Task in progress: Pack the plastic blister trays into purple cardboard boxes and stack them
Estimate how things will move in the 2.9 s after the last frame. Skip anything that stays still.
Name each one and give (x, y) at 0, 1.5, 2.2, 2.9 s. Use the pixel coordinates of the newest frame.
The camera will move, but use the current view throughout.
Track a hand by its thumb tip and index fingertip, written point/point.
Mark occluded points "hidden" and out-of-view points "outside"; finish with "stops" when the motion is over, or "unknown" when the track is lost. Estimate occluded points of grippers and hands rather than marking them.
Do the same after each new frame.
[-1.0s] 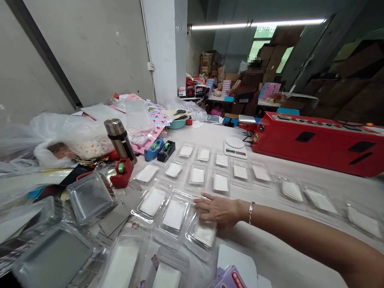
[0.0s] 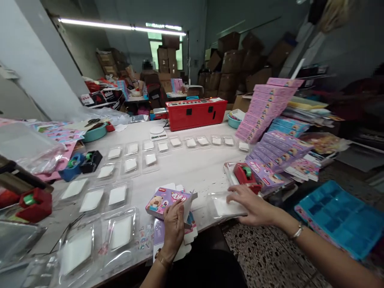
purple cardboard box: (169, 204) (163, 204) (175, 210) (178, 197)
clear blister tray with white sheets: (227, 206) hidden (177, 207) hidden
left hand: (181, 205)/(187, 203) (176, 210)/(181, 204) (163, 212)/(169, 204) (172, 203)/(176, 192)
right hand: (240, 215)/(228, 204) (173, 224)/(187, 191) (188, 215)/(187, 211) (186, 199)/(183, 193)

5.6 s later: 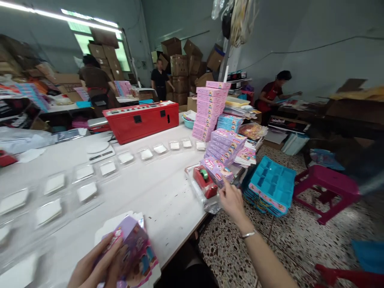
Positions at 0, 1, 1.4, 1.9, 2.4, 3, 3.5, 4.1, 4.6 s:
purple cardboard box: (127, 244) (127, 244) (125, 247) (126, 244) (126, 241) (124, 244) (125, 243) (130, 238) (121, 234)
left hand: (120, 254)/(124, 237) (120, 253)/(125, 236) (121, 252)/(88, 242) (117, 256)/(112, 239) (118, 253)/(80, 251) (118, 254)/(74, 244) (118, 253)/(85, 245) (115, 252)/(124, 233) (91, 277)/(28, 284)
right hand: (220, 192)/(221, 179) (219, 194)/(228, 181) (161, 213)/(174, 180) (119, 248)/(138, 201) (124, 249)/(143, 200) (128, 249)/(147, 199) (121, 244)/(142, 198) (123, 239)/(148, 199) (139, 223)/(158, 183)

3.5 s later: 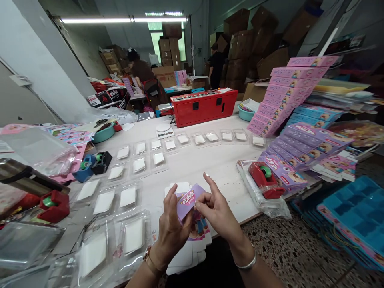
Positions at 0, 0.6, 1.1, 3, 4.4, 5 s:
purple cardboard box: (190, 203) (191, 201) (186, 196) (286, 167) stops
purple cardboard box: (197, 229) (197, 229) (197, 229) (184, 214) (186, 213) (184, 208)
left hand: (187, 208)/(176, 192) (185, 206)/(193, 196) (170, 215)/(142, 201) (171, 203)/(162, 199) (159, 229)/(155, 205) (176, 220)/(176, 218)
right hand: (194, 202)/(203, 174) (193, 200)/(206, 176) (203, 193)/(221, 165) (250, 196)/(251, 187) (188, 229)/(186, 205) (183, 227)/(183, 213)

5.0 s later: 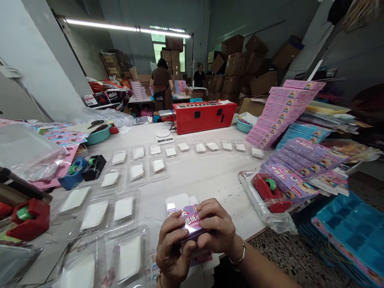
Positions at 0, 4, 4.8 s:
purple cardboard box: (191, 223) (182, 220) hidden
clear blister tray with white sheets: (257, 152) (219, 238) (198, 236)
left hand: (186, 239)/(186, 236) (202, 238)/(200, 225) unknown
right hand: (202, 249)/(198, 231) (223, 265)/(208, 236) (198, 239)/(211, 200)

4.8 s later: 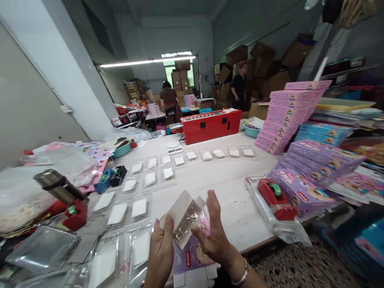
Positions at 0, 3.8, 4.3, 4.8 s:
right hand: (192, 231)/(204, 198) (290, 214)/(297, 190) (307, 210)/(308, 195) (313, 206)/(299, 199)

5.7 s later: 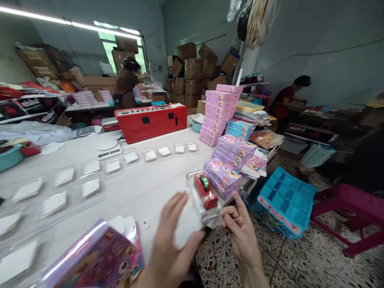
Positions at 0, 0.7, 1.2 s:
purple cardboard box: (90, 260) (25, 286) (61, 259)
left hand: (194, 227)/(187, 196) (80, 264)/(60, 246) (75, 264)/(83, 240)
right hand: (226, 214)/(233, 193) (73, 250)/(113, 193) (96, 240)/(136, 200)

